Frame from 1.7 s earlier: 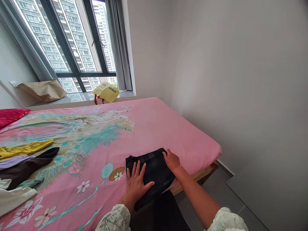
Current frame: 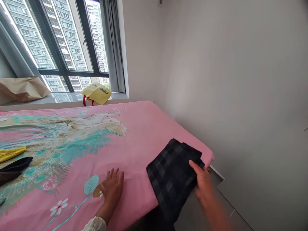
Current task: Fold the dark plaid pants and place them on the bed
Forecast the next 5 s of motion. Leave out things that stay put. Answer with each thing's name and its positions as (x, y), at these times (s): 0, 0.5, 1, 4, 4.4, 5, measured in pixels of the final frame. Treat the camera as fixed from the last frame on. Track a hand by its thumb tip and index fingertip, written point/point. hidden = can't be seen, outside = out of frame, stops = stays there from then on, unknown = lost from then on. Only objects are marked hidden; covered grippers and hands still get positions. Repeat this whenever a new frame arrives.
dark plaid pants: (173, 176) (182, 132) (178, 146) (182, 152) stops
left hand: (120, 175)/(118, 171) (133, 176)/(128, 168) (133, 176)/(129, 168) unknown
right hand: (190, 161)/(191, 157) (198, 121)/(197, 121) (195, 141)/(198, 141) (116, 181)/(118, 178) outside outside

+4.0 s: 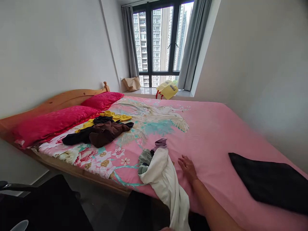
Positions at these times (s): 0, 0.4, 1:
white garment: hidden (166, 203) outside
right hand: (179, 161)/(178, 159) (186, 206)/(185, 207) outside

